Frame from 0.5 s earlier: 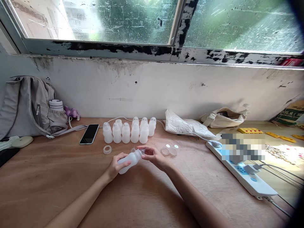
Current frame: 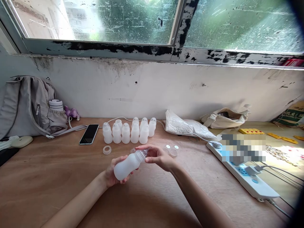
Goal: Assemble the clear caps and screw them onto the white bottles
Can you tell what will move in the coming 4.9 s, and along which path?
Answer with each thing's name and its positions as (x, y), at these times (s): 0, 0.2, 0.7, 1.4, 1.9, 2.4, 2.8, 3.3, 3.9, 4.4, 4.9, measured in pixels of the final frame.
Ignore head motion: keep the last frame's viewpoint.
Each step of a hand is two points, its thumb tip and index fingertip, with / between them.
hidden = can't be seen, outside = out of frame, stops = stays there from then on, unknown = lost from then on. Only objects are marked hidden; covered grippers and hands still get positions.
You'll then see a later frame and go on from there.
white baby bottle: (126, 167) (126, 167) (128, 158) (133, 172) (135, 181) (138, 172) (134, 163) (128, 159) (129, 160) (129, 160) (130, 165)
screw collar with clear nipple: (141, 155) (142, 155) (141, 155) (144, 155) (144, 160) (145, 158) (142, 155) (138, 153) (139, 154) (139, 155) (144, 164)
clear dome cap: (167, 149) (167, 149) (167, 149) (167, 149) (167, 149) (167, 149) (167, 149) (164, 151) (142, 151) (141, 154) (146, 163)
left hand: (127, 154)/(136, 164) (127, 154)/(136, 170) (132, 165)/(132, 151) (139, 177)/(141, 172) (137, 187)/(145, 181) (143, 181)/(144, 170) (139, 170)/(136, 159) (134, 165)/(130, 154) (132, 166)/(131, 153) (133, 167)/(132, 153) (133, 175)/(136, 157)
right hand: (146, 162)/(139, 149) (146, 163)/(140, 150) (143, 157)/(140, 147) (142, 161)/(135, 148) (140, 164)/(135, 158) (136, 157)/(138, 158) (159, 143)/(157, 139) (165, 146)/(163, 145) (150, 145)/(150, 151) (148, 147)/(149, 154) (148, 141)/(139, 157)

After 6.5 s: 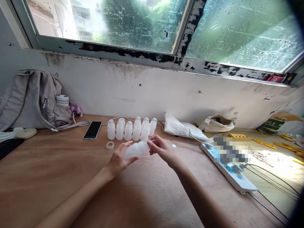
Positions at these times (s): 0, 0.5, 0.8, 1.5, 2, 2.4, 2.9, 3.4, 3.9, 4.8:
white baby bottle: (133, 151) (132, 106) (129, 120) stops
screw collar with clear nipple: (143, 146) (137, 98) hidden hidden hidden hidden hidden hidden hidden hidden
clear dome cap: (147, 145) (140, 96) (136, 104) (130, 117) stops
white screw collar ring: (110, 146) (110, 146) (110, 146) (110, 146) (116, 149) (131, 148) (133, 153) (135, 152) (134, 145) (131, 146)
left hand: (137, 157)/(133, 141) (114, 151)/(114, 144) (113, 151)/(113, 145) (112, 151)/(112, 149) (117, 152)/(115, 152) (134, 152)/(131, 146) (134, 158)/(133, 148) (136, 156)/(135, 150) (133, 145)/(133, 145) (133, 145)/(131, 146)
right hand: (149, 142)/(148, 143) (139, 95)/(139, 92) (128, 111)/(128, 109) (132, 113)/(130, 112) (137, 150)/(135, 147) (135, 153)/(134, 149) (136, 155)/(135, 150) (137, 150)/(135, 147) (133, 146)/(134, 144) (134, 145)/(133, 145)

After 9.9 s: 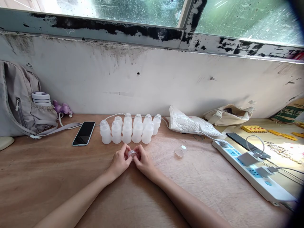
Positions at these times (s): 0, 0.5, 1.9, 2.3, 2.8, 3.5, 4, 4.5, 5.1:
white screw collar ring: (133, 153) (129, 154) (132, 152) (134, 153) (133, 154) (134, 154) (143, 151) (144, 148) (145, 145)
clear silicone nipple: (133, 154) (130, 155) (135, 152) (137, 152) (137, 153) (137, 154) (146, 151) (147, 148) (148, 145)
white baby bottle: (118, 120) (118, 120) (118, 120) (118, 120) (118, 120) (121, 103) (137, 160) (140, 157) (132, 152)
left hand: (131, 155)/(131, 153) (129, 153)/(128, 153) (137, 156)/(134, 147) (124, 133)/(127, 130) (121, 119)/(119, 116) (118, 103)/(120, 92) (139, 160)/(140, 146) (144, 168)/(143, 152) (136, 154)/(134, 149)
right hand: (135, 155)/(135, 153) (133, 155)/(132, 153) (140, 147)/(139, 149) (140, 147)/(141, 150) (139, 148)/(140, 151) (139, 149)/(140, 152) (147, 144)/(148, 148) (147, 145)/(147, 147) (153, 143)/(152, 145)

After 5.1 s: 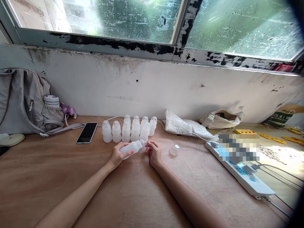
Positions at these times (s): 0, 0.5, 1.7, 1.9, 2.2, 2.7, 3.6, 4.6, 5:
white screw collar ring: (142, 143) (140, 145) (139, 147) (138, 148) (140, 148) (139, 148) (146, 145) (150, 144) (141, 147)
clear silicone nipple: (145, 143) (143, 144) (142, 146) (142, 147) (143, 147) (142, 147) (149, 140) (153, 140) (145, 145)
white baby bottle: (131, 149) (129, 149) (128, 151) (127, 151) (129, 151) (128, 151) (137, 161) (142, 163) (132, 150)
left hand: (133, 150)/(132, 146) (132, 150)/(131, 148) (131, 151)/(131, 149) (131, 151)/(130, 149) (132, 152)/(131, 148) (133, 153)/(131, 149) (136, 159)/(147, 163) (148, 168)/(149, 165) (132, 157)/(132, 150)
right hand: (149, 142)/(148, 143) (146, 142)/(146, 144) (144, 141)/(146, 148) (142, 143)/(145, 149) (144, 141)/(147, 150) (144, 144)/(148, 151) (146, 146)/(137, 141) (142, 143)/(140, 144) (163, 139)/(163, 137)

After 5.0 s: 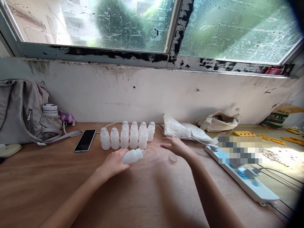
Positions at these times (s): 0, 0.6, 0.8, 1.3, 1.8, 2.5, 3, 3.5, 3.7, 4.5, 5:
white screw collar ring: (139, 153) (137, 153) (137, 153) (137, 151) (144, 159) (142, 164) (141, 168) (132, 157) (132, 153) (111, 112) hidden
clear silicone nipple: (143, 152) (142, 152) (141, 152) (141, 150) (148, 159) hidden hidden hidden hidden hidden hidden
white baby bottle: (130, 157) (127, 156) (126, 155) (126, 154) (132, 160) (134, 169) (136, 169) (133, 161) (132, 160) (114, 119) (116, 127)
clear dome cap: (173, 157) (151, 147) (146, 149) (142, 149) (150, 158) (153, 164) (143, 167) (132, 153) (133, 150) (109, 108) (116, 122)
left hand: (130, 165)/(131, 157) (127, 164)/(125, 159) (127, 164)/(125, 158) (127, 161)/(127, 154) (129, 167)/(131, 157) (130, 175)/(132, 167) (144, 178)/(146, 159) (138, 161)/(134, 152) (137, 157)/(134, 148) (114, 113)/(110, 107) (118, 128)/(118, 123)
right hand: (161, 145)/(161, 142) (157, 145)/(153, 143) (151, 145)/(148, 146) (146, 145)/(145, 148) (148, 138)/(142, 151) (144, 147)/(144, 158) (137, 148)/(143, 159) (138, 152)/(139, 156) (138, 156)/(137, 158) stops

